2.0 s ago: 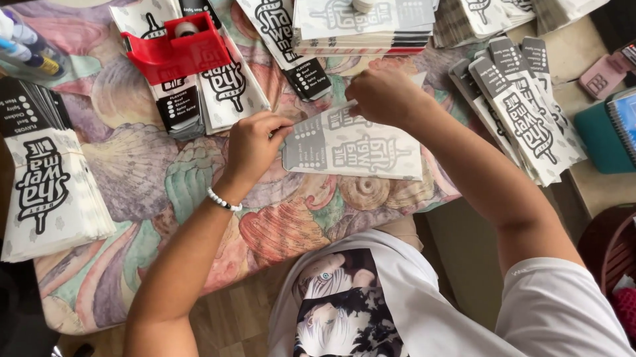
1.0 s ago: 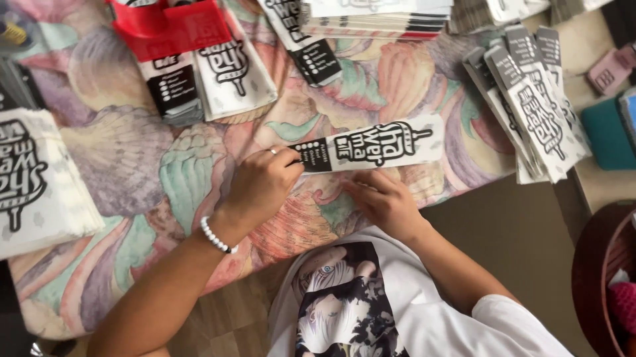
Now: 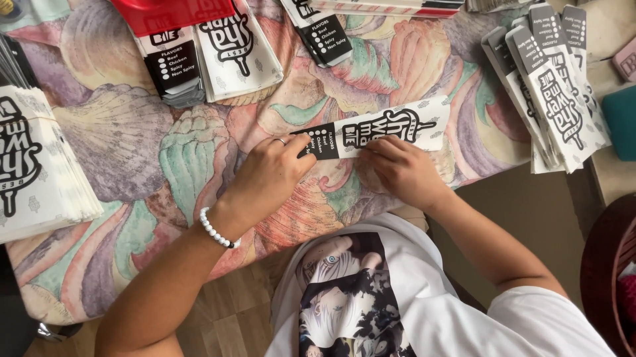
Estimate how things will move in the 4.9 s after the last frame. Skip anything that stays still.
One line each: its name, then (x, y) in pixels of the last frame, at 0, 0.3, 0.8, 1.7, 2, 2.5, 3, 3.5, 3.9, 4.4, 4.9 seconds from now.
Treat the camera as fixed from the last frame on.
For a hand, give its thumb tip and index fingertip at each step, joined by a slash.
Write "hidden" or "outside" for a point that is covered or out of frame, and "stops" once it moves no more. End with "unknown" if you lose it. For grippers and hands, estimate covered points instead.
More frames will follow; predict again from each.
printed shawarma paper wrapper: (368, 132) (372, 130) (374, 131) (374, 130) (377, 129) (377, 129) (377, 130) (373, 128) (383, 127) (372, 129) (373, 128)
left hand: (300, 159)/(304, 165) (306, 156)/(312, 162) (303, 158)/(319, 158) (306, 156)/(315, 159) (309, 159)/(319, 161) (310, 159)/(318, 158) (313, 158)/(322, 154) (315, 162)/(326, 151) (312, 161)/(327, 152) (298, 167)/(351, 151) (291, 166)/(337, 149)
right hand: (369, 157)/(362, 156) (387, 157)/(381, 156) (404, 154)/(397, 153) (429, 153)/(420, 150) (426, 153)/(421, 149) (429, 151)/(427, 150) (429, 151)/(429, 152) (391, 146)/(384, 138) (350, 132)/(349, 137) (442, 109)/(432, 103) (425, 153)/(414, 145)

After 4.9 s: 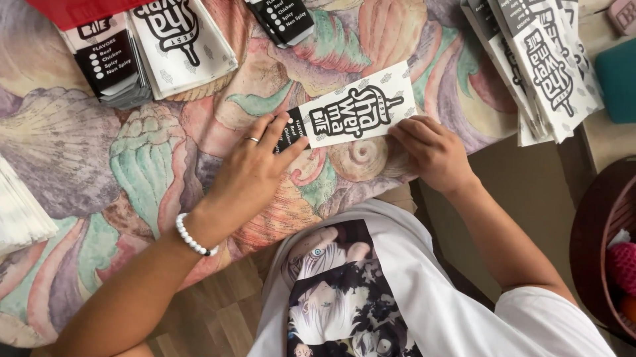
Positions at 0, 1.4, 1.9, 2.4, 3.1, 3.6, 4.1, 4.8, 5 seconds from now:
printed shawarma paper wrapper: (343, 114) (342, 116) (338, 117) (337, 116) (338, 113) (338, 116) (366, 111) (346, 128) (384, 111)
thick stack of folded shawarma wrappers: (539, 61) (539, 61) (539, 61) (539, 61) (539, 61) (542, 59) (527, 65) (556, 36) (511, 7)
left hand: (258, 163)/(306, 141) (276, 165)/(312, 150) (262, 167)/(305, 143) (271, 149)/(282, 122) (274, 150)/(289, 117) (275, 144)/(270, 122) (300, 127)/(297, 115) (289, 76)/(286, 69) (364, 38)/outside
right hand: (402, 136)/(390, 128) (327, 116)/(313, 85) (365, 94)/(358, 75) (364, 94)/(360, 72) (504, 57)/outside (544, 33)/(580, 6) (519, 51)/(547, 31) outside outside

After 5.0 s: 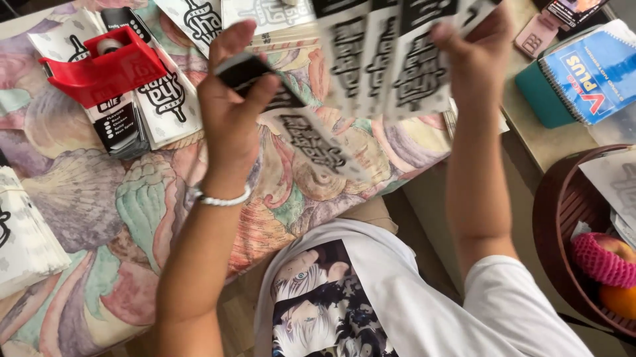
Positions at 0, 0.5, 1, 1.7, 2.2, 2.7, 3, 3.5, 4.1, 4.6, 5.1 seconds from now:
printed shawarma paper wrapper: (296, 124) (310, 100) hidden hidden hidden hidden hidden hidden hidden hidden hidden
thick stack of folded shawarma wrappers: (396, 48) (354, 65) (324, 85) (325, 82) (325, 77) (331, 80) (338, 80) (335, 82) (332, 140) (339, 127) (341, 129)
left hand: (269, 77)/(259, 56) (322, 86)/(227, 22) (323, 114)/(289, 44) (345, 123)/(291, 46) (339, 123)/(295, 49) (336, 127)/(295, 54) (338, 126)/(309, 72) (329, 115)/(307, 106) (324, 227)/(305, 201) (304, 169)/(292, 124) (298, 164)/(299, 135)
right hand: (430, 30)/(455, 4) (353, 93)/(345, 77) (376, 100)/(349, 53) (406, 77)/(378, 40) (385, 108)/(350, 69) (390, 102)/(355, 71) (384, 118)/(354, 84) (349, 126)/(343, 101) (359, 121)/(354, 124) (352, 106)/(346, 103) (378, 156)/(338, 98)

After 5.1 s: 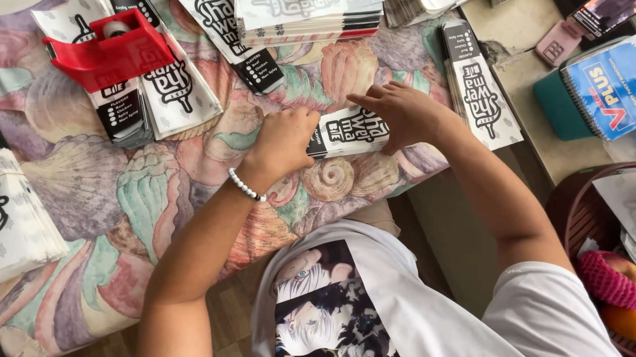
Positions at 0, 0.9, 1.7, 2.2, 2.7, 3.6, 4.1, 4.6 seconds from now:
left hand: (306, 163)/(309, 134) (315, 161)/(306, 161) (321, 157)/(316, 147) (317, 160)/(315, 152) (332, 152)/(319, 146) (328, 147)/(321, 113) (335, 152)/(324, 115) (334, 150)/(323, 111)
right hand: (389, 160)/(351, 98) (347, 159)/(330, 116) (338, 157)/(327, 124) (338, 159)/(328, 128) (339, 160)/(334, 136) (404, 154)/(395, 98) (421, 123)/(419, 78) (447, 96)/(494, 57)

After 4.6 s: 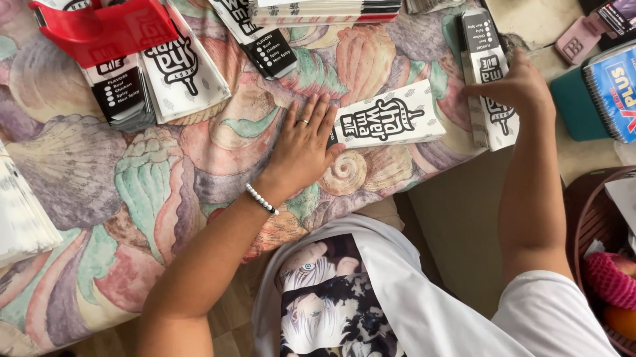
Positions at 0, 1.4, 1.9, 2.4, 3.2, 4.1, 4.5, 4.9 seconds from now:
thick stack of folded shawarma wrappers: (370, 121) (370, 121) (370, 121) (370, 121) (370, 141) (376, 122) (394, 119) (407, 34)
thin stack of folded shawarma wrappers: (491, 81) (531, 65) (494, 72) (495, 69) (380, 124) hidden hidden hidden
left hand: (346, 144)/(335, 102) (346, 155)/(333, 114) (346, 154)/(333, 113) (345, 153)/(335, 102) (344, 160)/(302, 78) (329, 151)/(329, 109) (347, 137)/(334, 58) (413, 81)/(352, 2)
right hand: (463, 92)/(513, 53) (507, 76)/(548, 36) (469, 83)/(512, 50) (475, 81)/(514, 50) (408, 139)/(358, 85) (357, 125)/(347, 97) (369, 105)/(363, 91) (410, 67)/(414, 37)

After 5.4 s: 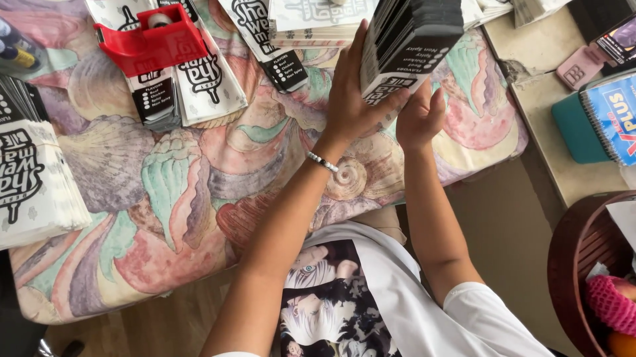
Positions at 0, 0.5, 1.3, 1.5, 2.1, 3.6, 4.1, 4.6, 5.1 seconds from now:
thick stack of folded shawarma wrappers: (407, 52) (411, 57) (412, 57) (412, 57) (397, 50) (361, 123) (358, 119) stops
left hand: (405, 90)/(357, 22) (401, 101)/(357, 34) (401, 98)/(372, 58) (397, 99)/(369, 70) (391, 98)/(365, 94) (314, 154)/(317, 121) (315, 152)/(316, 122) (314, 151)/(318, 117) (359, 132)/(345, 101)
right hand: (439, 91)/(408, 55) (505, 45)/(485, 27) (417, 109)/(403, 86) (403, 102)/(400, 87) (395, 86)/(395, 75) (398, 150)/(369, 84) (365, 132)/(360, 90) (346, 153)/(338, 106) (348, 151)/(344, 118)

